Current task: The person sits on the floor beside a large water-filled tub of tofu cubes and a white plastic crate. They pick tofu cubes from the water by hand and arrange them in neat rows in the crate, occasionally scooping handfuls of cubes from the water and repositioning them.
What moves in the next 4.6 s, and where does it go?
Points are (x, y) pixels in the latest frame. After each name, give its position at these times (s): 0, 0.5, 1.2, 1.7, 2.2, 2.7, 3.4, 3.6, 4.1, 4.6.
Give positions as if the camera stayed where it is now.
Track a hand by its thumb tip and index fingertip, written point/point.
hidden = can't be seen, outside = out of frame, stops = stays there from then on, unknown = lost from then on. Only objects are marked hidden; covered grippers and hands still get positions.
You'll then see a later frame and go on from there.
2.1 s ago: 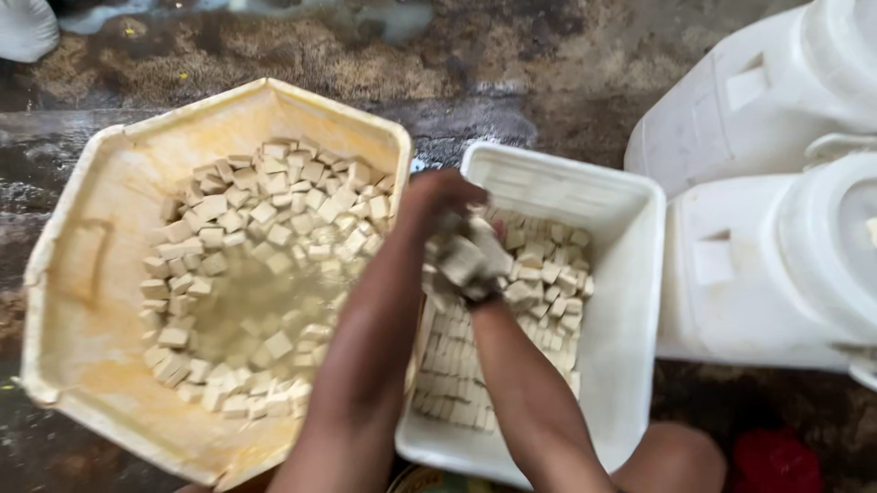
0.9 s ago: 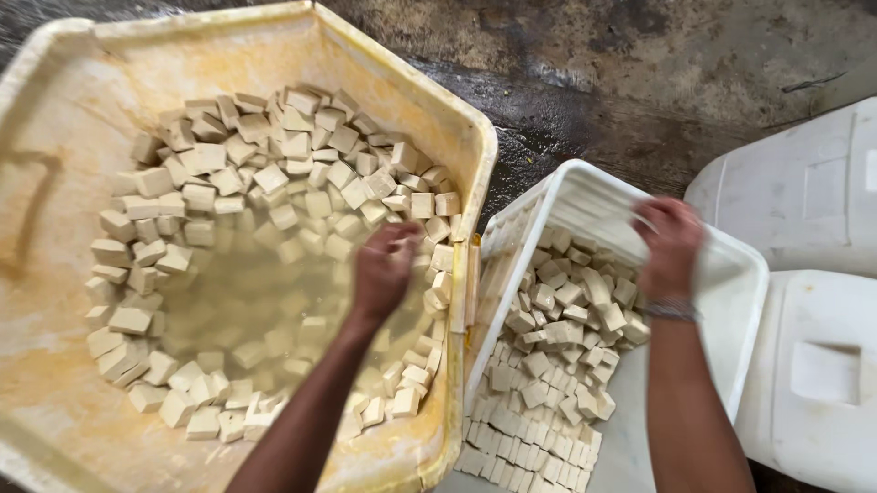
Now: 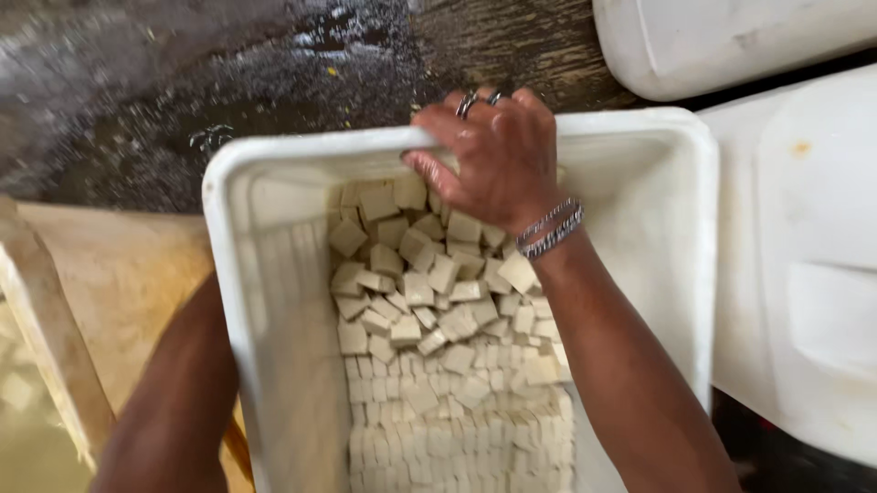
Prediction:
white plastic crate: (466, 356) (467, 312) (449, 283) (459, 287) (464, 325) (490, 379) stops
tofu cube: hidden hidden hidden hidden hidden outside (552, 346) (573, 346) (539, 347) (538, 345)
left hand: (276, 188)/(272, 195) (297, 212)/(288, 216) (306, 236)/(293, 235) (304, 231)/(288, 227) (299, 203)/(277, 194) outside (319, 451)/(291, 439) (314, 470)/(246, 447) (277, 439)/(180, 419) (273, 444)/(170, 419)
right hand: (412, 159)/(430, 132) (419, 167)/(434, 133) (439, 177)/(451, 140) (422, 176)/(445, 131) (421, 178)/(443, 133) (418, 150)/(431, 90) (560, 317)/(548, 313) (568, 329)/(574, 312) (525, 344)/(542, 322) (527, 341)/(546, 323)

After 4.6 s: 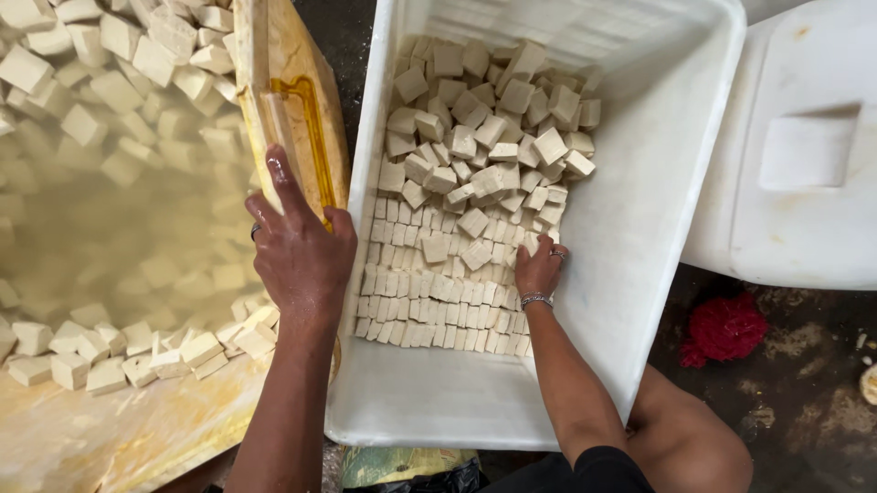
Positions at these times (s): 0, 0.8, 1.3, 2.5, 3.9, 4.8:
tofu cube: (476, 256) (492, 246) (532, 243) (541, 227) hidden hidden
right hand: (520, 244)/(539, 232) (482, 253)/(500, 231) (516, 241)/(550, 227) (528, 237)/(555, 216) (503, 284)/(508, 259) (501, 275)/(517, 262)

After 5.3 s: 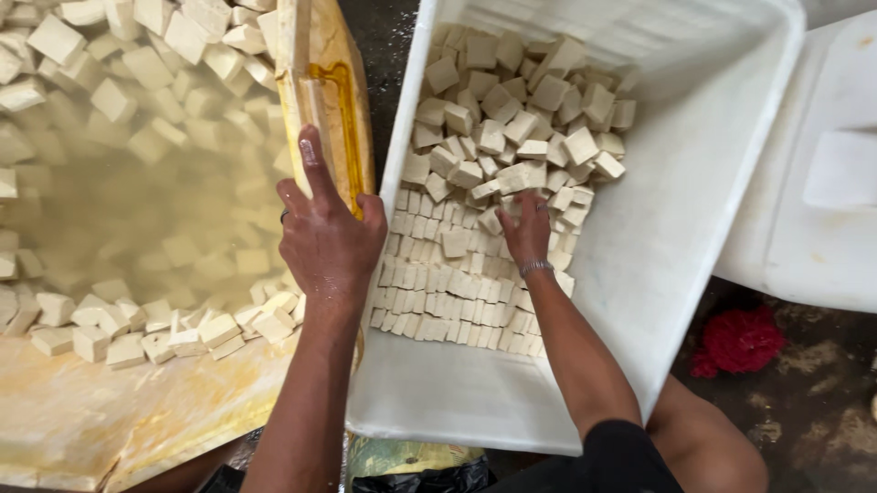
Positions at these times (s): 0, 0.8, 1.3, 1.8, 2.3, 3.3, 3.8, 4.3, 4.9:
small stack of tofu cubes: (493, 219) (456, 241) (545, 191) (539, 76) (522, 109) (533, 102) (520, 101) (494, 244) (468, 284)
right hand: (502, 215)/(518, 198) (449, 240)/(466, 221) (514, 195)/(554, 179) (523, 107)/(542, 70) (519, 135)/(523, 90) (499, 124)/(552, 90) (494, 125)/(541, 74) (505, 264)/(492, 220) (480, 305)/(474, 262)

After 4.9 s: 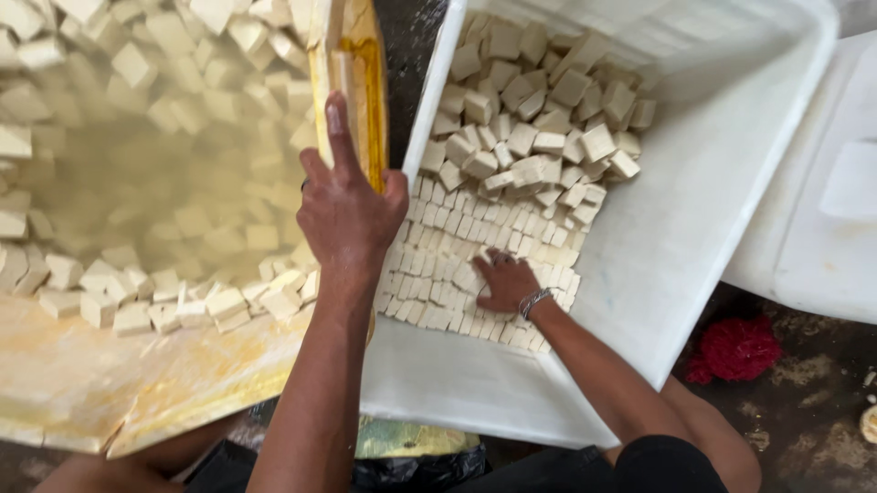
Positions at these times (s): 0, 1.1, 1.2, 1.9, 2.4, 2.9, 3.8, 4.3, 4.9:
small stack of tofu cubes: hidden hidden hidden (594, 133) (572, 144) (600, 128) (585, 141) (593, 133) (571, 145)
right hand: (483, 297)/(480, 254) (516, 156)/(512, 131) (517, 162)/(513, 135) (586, 158)/(605, 127) (569, 173)/(571, 139) (584, 153)/(617, 117) (558, 154)/(607, 127) (561, 150)/(610, 122) (542, 166)/(594, 128)

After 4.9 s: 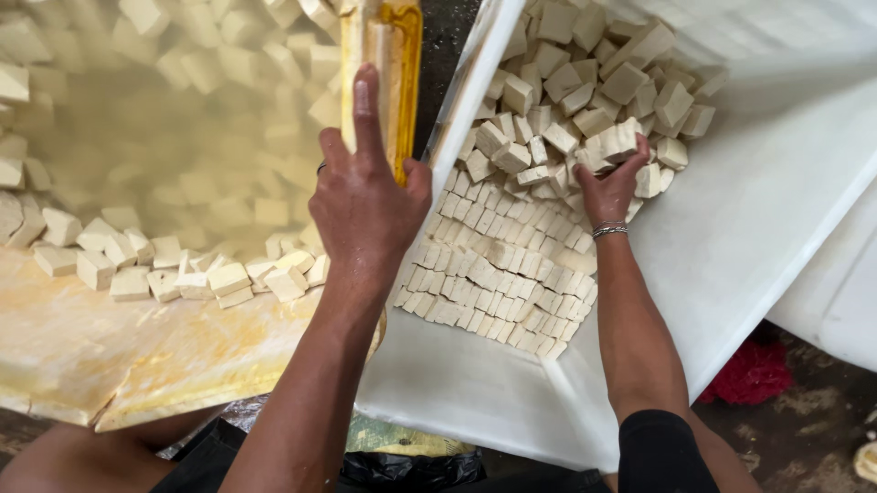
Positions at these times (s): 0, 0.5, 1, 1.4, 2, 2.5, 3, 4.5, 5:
small stack of tofu cubes: (610, 145) (493, 212) (463, 221) hidden hidden hidden hidden hidden hidden
small stack of tofu cubes: hidden hidden hidden hidden hidden (511, 156) (596, 132) (540, 136) (595, 124)
left hand: (403, 165)/(357, 67) (409, 163)/(366, 60) (413, 163)/(370, 60) (413, 163)/(373, 62) (413, 162)/(368, 63) (409, 166)/(364, 64) (411, 167)/(361, 67) (397, 165)/(348, 65) (391, 168)/(346, 75)
right hand: (574, 164)/(637, 129) (493, 237)/(503, 188) (476, 267)/(453, 224) (467, 216)/(473, 196) (442, 237)/(447, 226) (499, 168)/(523, 146) (570, 132)/(600, 135) (525, 148)/(550, 128) (576, 139)/(596, 120)

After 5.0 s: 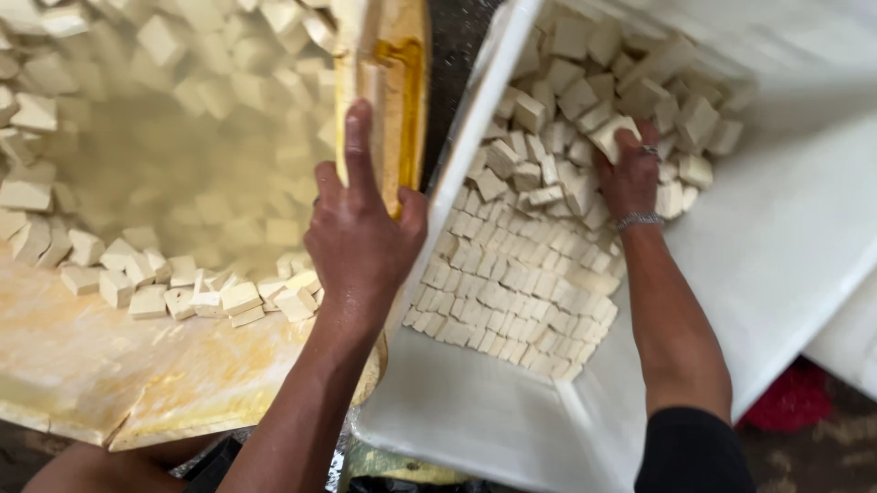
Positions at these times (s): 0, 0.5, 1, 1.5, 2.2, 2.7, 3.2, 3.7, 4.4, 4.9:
small stack of tofu cubes: (614, 137) (537, 180) hidden hidden hidden hidden hidden hidden hidden hidden
small stack of tofu cubes: hidden hidden hidden hidden (561, 174) (555, 163) (519, 193) (591, 185) (581, 187) (537, 181)
left hand: (397, 192)/(348, 105) (407, 186)/(360, 93) (418, 182)/(377, 87) (415, 182)/(364, 88) (412, 186)/(355, 89) (403, 186)/(350, 90) (400, 183)/(348, 86) (401, 185)/(349, 88) (405, 184)/(352, 89) (411, 184)/(360, 87)
right hand: (594, 152)/(615, 133) (524, 194)/(545, 158) (459, 261)/(453, 249) (434, 240)/(441, 235) (551, 206)/(549, 191) (545, 160)/(566, 145) (507, 228)/(515, 200) (582, 197)/(609, 173) (564, 191)/(593, 172) (523, 196)/(548, 172)

